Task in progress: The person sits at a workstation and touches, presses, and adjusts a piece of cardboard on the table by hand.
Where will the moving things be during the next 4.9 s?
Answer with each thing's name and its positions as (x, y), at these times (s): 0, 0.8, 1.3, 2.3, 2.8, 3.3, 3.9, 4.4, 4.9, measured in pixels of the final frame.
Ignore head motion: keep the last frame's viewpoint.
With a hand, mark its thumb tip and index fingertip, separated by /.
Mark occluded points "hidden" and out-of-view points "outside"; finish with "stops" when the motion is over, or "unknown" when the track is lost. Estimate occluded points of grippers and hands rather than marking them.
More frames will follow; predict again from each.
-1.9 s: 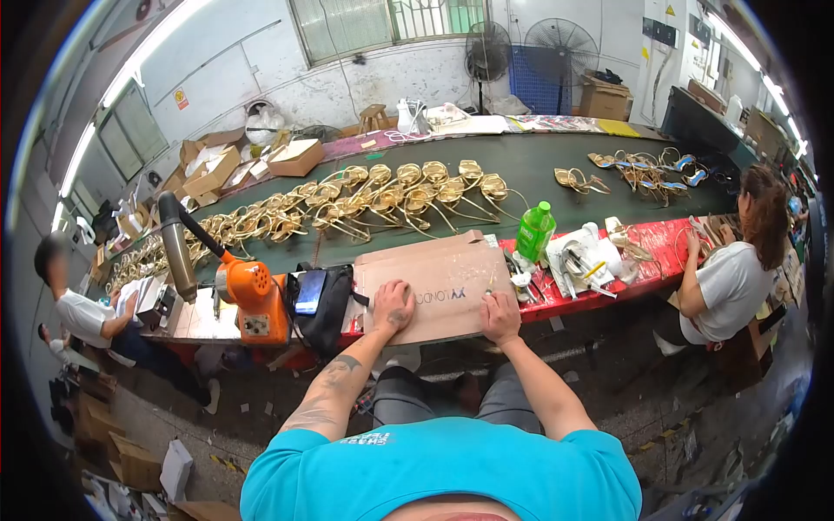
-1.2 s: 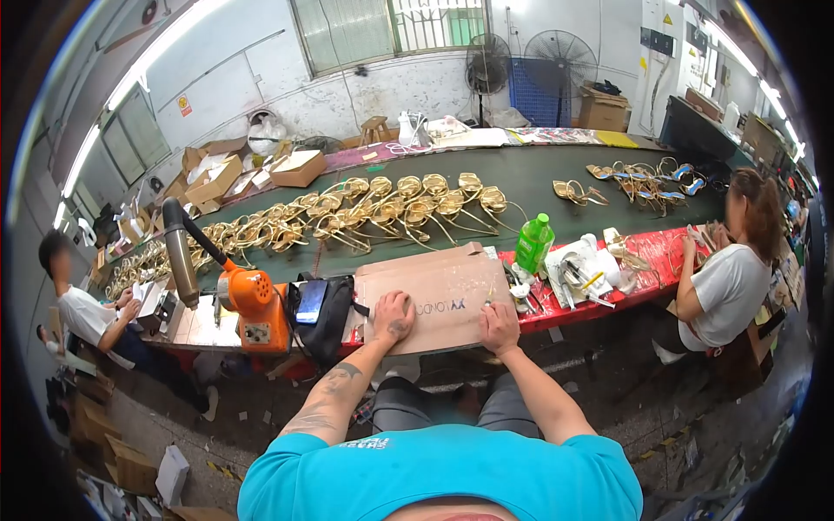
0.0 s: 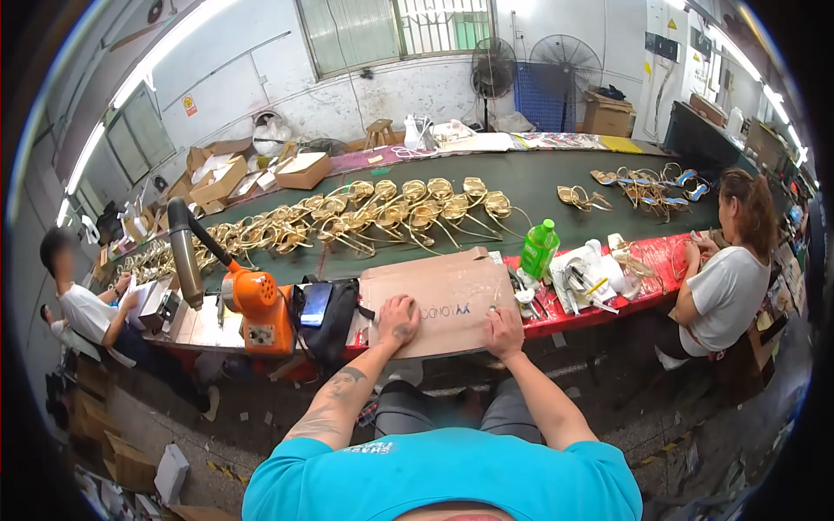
right hand: (489, 319)/(489, 312) (510, 340)/(518, 326) (576, 315)/(581, 316) (565, 314)/(566, 318) (567, 315)/(568, 319) (571, 316)/(572, 320) (571, 316)/(572, 320) (574, 319)/(574, 324) (577, 323)/(577, 329)

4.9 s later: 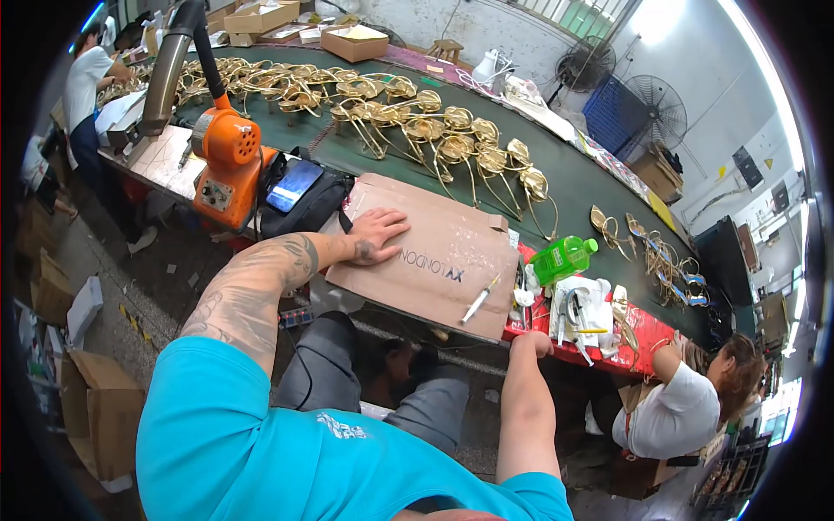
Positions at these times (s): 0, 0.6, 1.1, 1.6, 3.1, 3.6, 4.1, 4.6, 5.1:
right hand: (552, 353)/(548, 356) (525, 327)/(520, 328) (525, 328)/(520, 329) (528, 324)/(521, 325) (535, 323)/(526, 324) (538, 323)/(529, 324) (540, 324)/(531, 325) (540, 336)/(529, 333) unknown

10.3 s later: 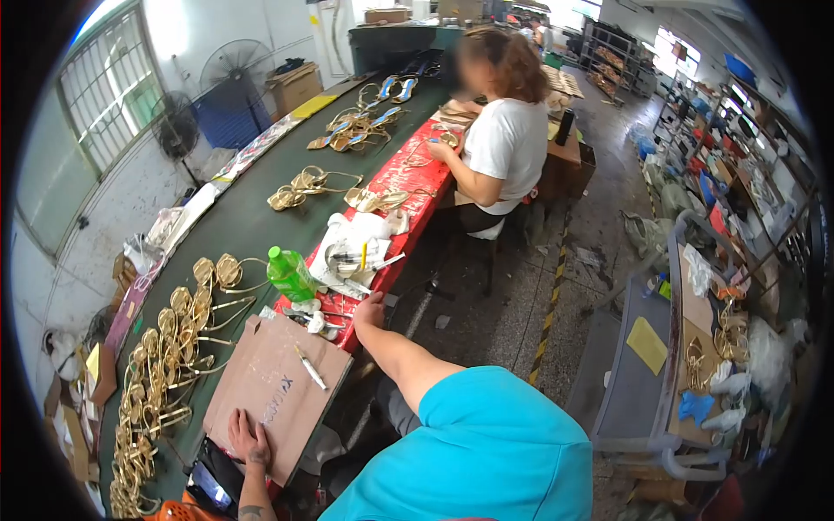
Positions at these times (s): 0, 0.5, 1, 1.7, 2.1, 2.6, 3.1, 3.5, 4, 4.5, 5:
left hand: (258, 427)/(243, 411) (266, 421)/(262, 411) outside outside outside (223, 478)/(228, 500) (254, 432)/(258, 436) (254, 424)/(258, 428) (253, 426)/(256, 431) stops
right hand: (378, 292)/(374, 306) (375, 291)/(374, 301) (382, 290)/(376, 305) (372, 294)/(373, 299) (377, 292)/(374, 298) (365, 302)/(365, 304) (351, 306)/(353, 300) (365, 291)/(362, 292) (365, 286)/(362, 288) (355, 292)/(354, 295) (356, 292)/(355, 296)

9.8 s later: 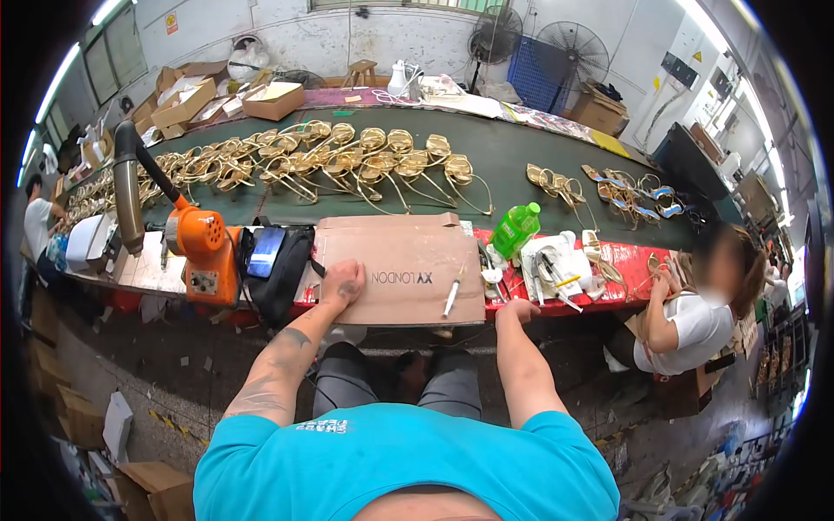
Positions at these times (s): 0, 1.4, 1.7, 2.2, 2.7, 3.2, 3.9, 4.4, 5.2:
left hand: (360, 266)/(351, 275) (360, 265)/(347, 276) (359, 266)/(349, 273) (369, 264)/(358, 255) (367, 267)/(353, 244) (366, 267)/(356, 258) stops

